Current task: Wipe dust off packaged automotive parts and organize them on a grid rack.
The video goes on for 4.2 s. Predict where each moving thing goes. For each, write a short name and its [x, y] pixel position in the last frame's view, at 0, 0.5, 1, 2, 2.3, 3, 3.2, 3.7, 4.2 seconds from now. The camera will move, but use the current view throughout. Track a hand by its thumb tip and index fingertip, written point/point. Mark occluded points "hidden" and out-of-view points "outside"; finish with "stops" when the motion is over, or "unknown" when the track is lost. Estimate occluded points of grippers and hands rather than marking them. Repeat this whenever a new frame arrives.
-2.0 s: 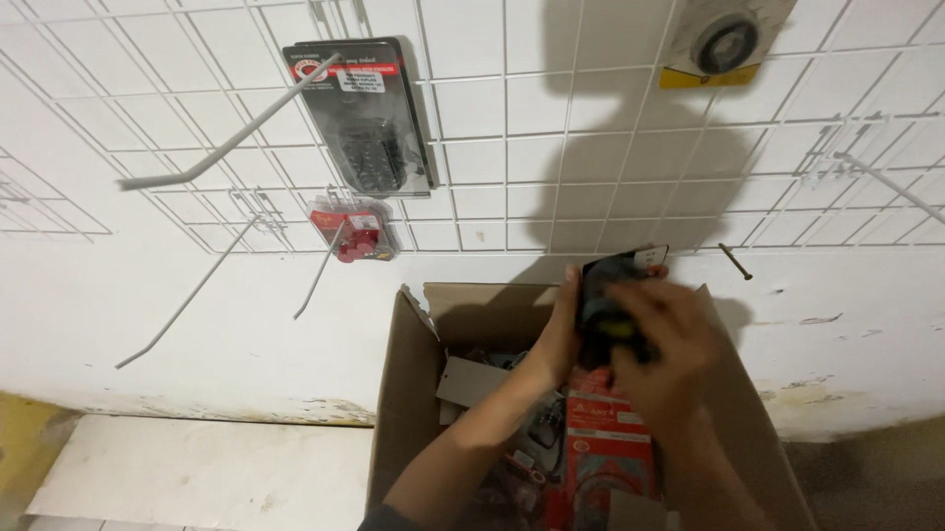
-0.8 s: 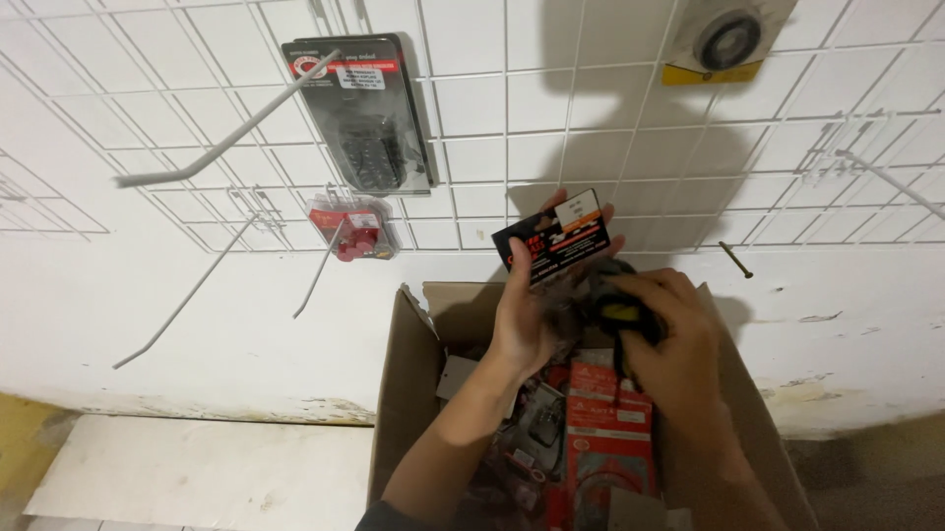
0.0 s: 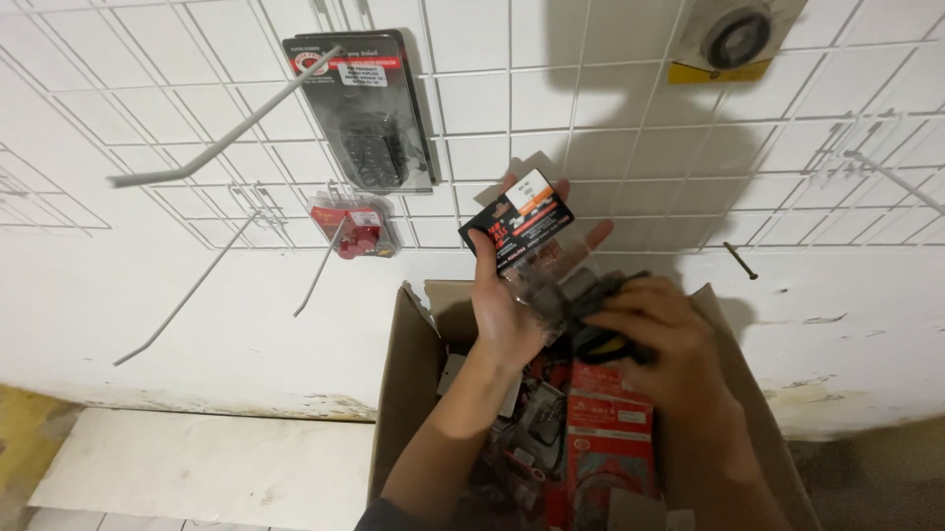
clear parts packet with black header card: [537, 263] [544, 262] [582, 278] [612, 282] [618, 277] [615, 273] [596, 281] [604, 276] [560, 270]
dark gray and yellow wiping cloth: [604, 327] [582, 363] [632, 305] [618, 306] [599, 303] [599, 310] [640, 290] [593, 336] [616, 327]
left hand: [466, 228]/[510, 174] [459, 226]/[545, 186] [526, 232]/[592, 225] [572, 231]/[612, 250] [553, 240]/[621, 253] [563, 254]/[632, 268] [537, 220]/[604, 234] [531, 234]/[623, 214] [503, 204]/[603, 211]
right hand: [620, 357]/[593, 319] [603, 377]/[561, 353] [652, 317]/[618, 274] [628, 321]/[608, 275] [609, 313]/[584, 273] [609, 328]/[590, 281] [650, 308]/[623, 262] [606, 343]/[563, 321] [603, 369]/[590, 337]

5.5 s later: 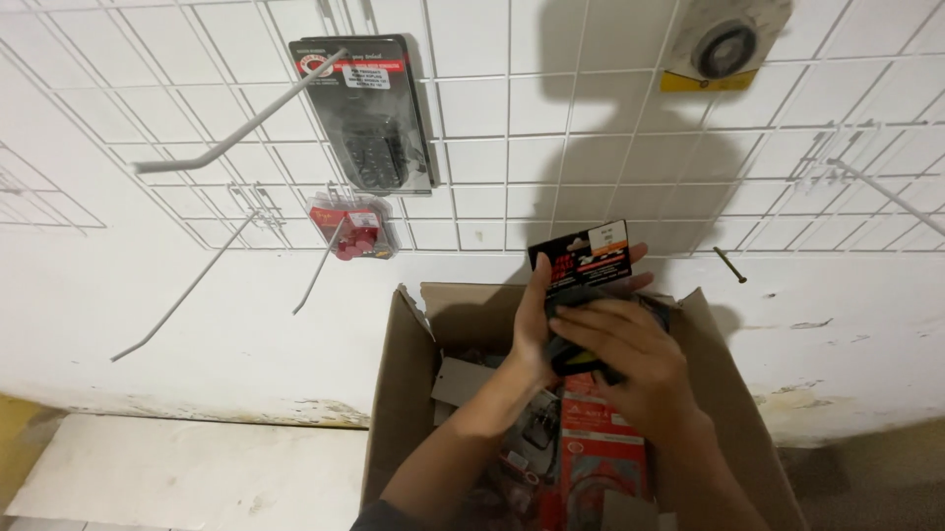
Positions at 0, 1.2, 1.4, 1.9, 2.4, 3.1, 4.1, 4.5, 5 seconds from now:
clear parts packet with black header card: [588, 280] [602, 299] [606, 285] [599, 298] [598, 279] [539, 270] [574, 295] [578, 302] [585, 284]
dark gray and yellow wiping cloth: [586, 339] [654, 278] [604, 305] [653, 278] [585, 329] [580, 343] [620, 286] [623, 281] [595, 303]
left hand: [537, 256]/[618, 237] [562, 228]/[587, 258] [569, 235]/[618, 271] [559, 230]/[593, 263] [542, 215]/[617, 246] [462, 232]/[549, 203] [510, 242]/[585, 254] [524, 229]/[590, 260] [537, 235]/[609, 242]
right hand: [587, 368]/[558, 323] [653, 289]/[639, 251] [622, 318]/[595, 279] [652, 288]/[643, 253] [588, 337]/[566, 314] [575, 390]/[561, 359] [631, 302]/[608, 252] [632, 297]/[607, 251] [597, 328]/[558, 284]

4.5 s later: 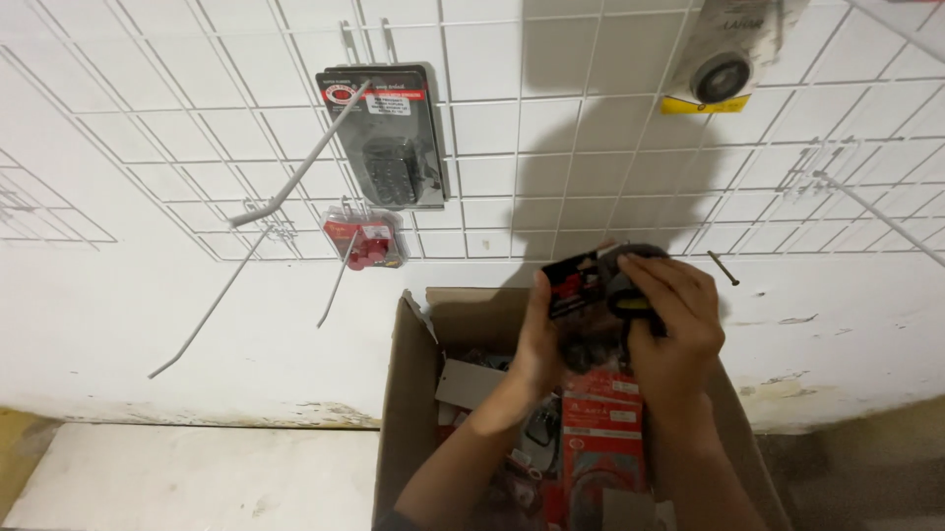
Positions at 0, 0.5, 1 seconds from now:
dark gray and yellow wiping cloth: [632, 289] [605, 309] [603, 314]
left hand: [536, 239]/[595, 265] [550, 246]/[615, 250] [569, 245]/[581, 255]
right hand: [639, 303]/[618, 262] [606, 332]/[571, 293] [617, 322]/[596, 281]

